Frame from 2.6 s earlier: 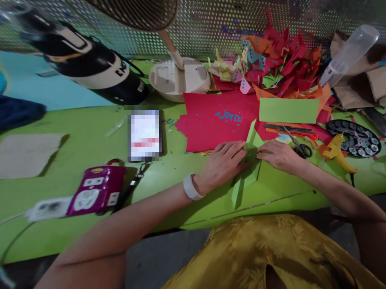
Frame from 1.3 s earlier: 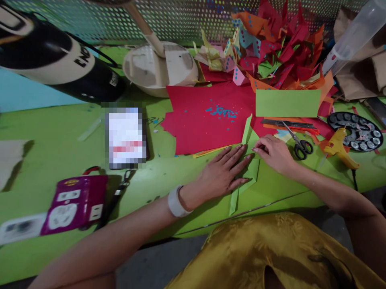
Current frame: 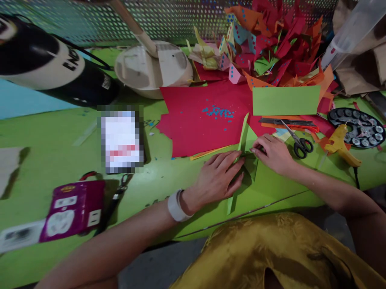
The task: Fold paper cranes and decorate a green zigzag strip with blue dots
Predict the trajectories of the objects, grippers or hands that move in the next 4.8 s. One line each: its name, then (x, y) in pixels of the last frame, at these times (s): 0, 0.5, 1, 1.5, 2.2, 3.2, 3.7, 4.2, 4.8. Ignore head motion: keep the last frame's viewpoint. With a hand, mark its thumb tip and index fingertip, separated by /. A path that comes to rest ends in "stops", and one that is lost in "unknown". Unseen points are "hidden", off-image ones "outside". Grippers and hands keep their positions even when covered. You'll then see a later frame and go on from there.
left hand: (241, 174)/(247, 160) (250, 178)/(248, 156) (250, 176)/(248, 157) (249, 174)/(249, 156) (249, 173)/(249, 156) (244, 150)/(243, 123) (239, 151)/(245, 121) (237, 146)/(246, 117) (245, 179)/(249, 168)
right hand: (252, 149)/(253, 149) (253, 148)/(253, 146) (259, 144)/(257, 136) (256, 151)/(258, 147) (255, 144)/(261, 144) (253, 147)/(258, 144) (253, 147)/(259, 145) (253, 147)/(259, 144) (259, 146)/(264, 149)

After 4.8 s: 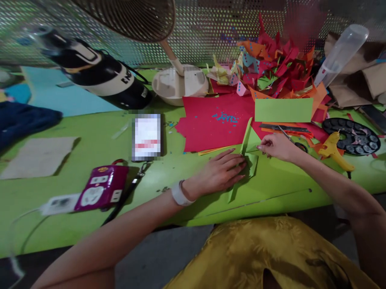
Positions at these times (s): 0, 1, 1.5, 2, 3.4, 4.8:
left hand: (243, 177)/(247, 168) (248, 183)/(251, 168) (249, 189)/(252, 164) (249, 192)/(249, 175) (248, 178)/(245, 158) (247, 177)/(245, 161)
right hand: (257, 148)/(262, 151) (256, 160)/(254, 155) (258, 160)/(253, 149) (255, 163)/(246, 159) (255, 156)/(251, 160) (253, 162)/(252, 151)

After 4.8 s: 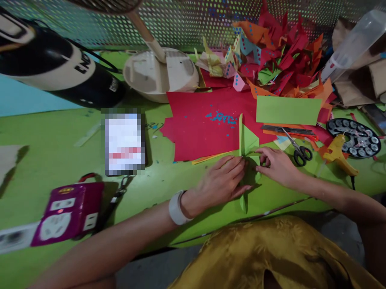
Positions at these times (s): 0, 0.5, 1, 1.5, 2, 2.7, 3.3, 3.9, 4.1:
left hand: (251, 186)/(247, 167) (251, 186)/(247, 166) (251, 186)/(249, 166) (250, 186)/(248, 168) (250, 187)/(249, 167) (250, 187)/(250, 168) (254, 196)/(252, 161) (255, 192)/(252, 161) (255, 191)/(253, 161)
right hand: (255, 166)/(253, 155) (258, 166)/(254, 157) (258, 166)/(253, 161) (258, 167)/(250, 166) (258, 166)/(250, 166) (259, 167)/(252, 168) (259, 173)/(252, 168) (265, 164)/(263, 165) (256, 164)/(266, 175)

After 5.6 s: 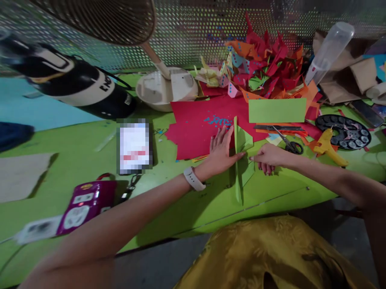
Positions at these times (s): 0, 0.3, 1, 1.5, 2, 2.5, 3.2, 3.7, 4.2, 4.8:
folded green origami paper: (242, 160) (242, 160) (241, 159) (241, 159) (236, 150) (235, 132) (233, 134) (232, 134) (235, 134) (246, 144)
left hand: (245, 153)/(233, 126) (242, 154)/(237, 129) (236, 155)/(237, 130) (229, 146)/(228, 134) (226, 141)/(228, 140) (236, 133)/(238, 131) (237, 135)/(238, 140) (236, 134)/(238, 140) (238, 134)/(239, 135) (250, 147)/(253, 146)
right hand: (248, 159)/(259, 169) (248, 160)/(259, 169) (248, 160)/(259, 168) (248, 158)/(256, 166) (251, 151)/(246, 151) (242, 144)/(240, 137) (243, 142)/(241, 143) (241, 143)/(241, 144) (242, 136)/(251, 137) (246, 128)/(259, 140)

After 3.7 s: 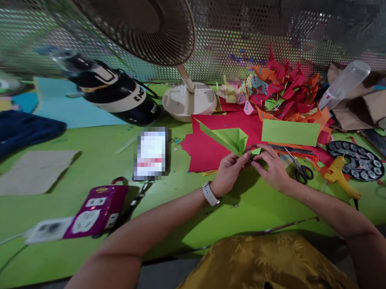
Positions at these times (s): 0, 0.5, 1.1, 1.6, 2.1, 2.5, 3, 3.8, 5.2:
folded green origami paper: (245, 153) (249, 153) (258, 165) (250, 157) (247, 156) (248, 155) (249, 155) (248, 148) (245, 146)
left hand: (250, 154)/(250, 159) (252, 155)/(252, 154) (262, 169)/(264, 167) (252, 156)/(254, 153) (253, 155)/(251, 158) (253, 157)/(253, 158) (251, 155)/(254, 156) (249, 150)/(247, 154) (248, 151)/(248, 155)
right hand: (253, 162)/(253, 162) (256, 156)/(263, 158) (260, 149)/(270, 162) (266, 164)/(250, 160) (256, 179)/(241, 175) (255, 177)/(245, 177) (256, 175)/(246, 177) (256, 176)/(245, 179) (254, 164)/(257, 168)

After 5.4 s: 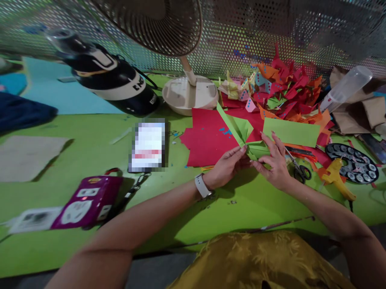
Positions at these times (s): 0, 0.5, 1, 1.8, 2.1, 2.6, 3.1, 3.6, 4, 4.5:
folded green origami paper: (246, 144) (246, 143) (246, 146) (247, 148) (246, 148) (246, 148) (247, 148) (246, 148) (236, 140) (239, 143)
left hand: (248, 149)/(247, 153) (247, 146)/(245, 151) (247, 152)/(249, 151) (254, 158)/(257, 156) (255, 157)/(255, 159) (254, 158)/(254, 159) (254, 157)/(256, 155) (253, 156)/(253, 159) (247, 147)/(247, 146) (252, 152)/(251, 153)
right hand: (253, 161)/(257, 166) (253, 168)/(246, 163) (254, 161)/(255, 166) (253, 161)/(257, 168) (252, 162)/(256, 168) (252, 162)/(256, 168) (251, 162)/(256, 169) (251, 162)/(255, 168) (262, 151)/(265, 144) (249, 161)/(250, 168)

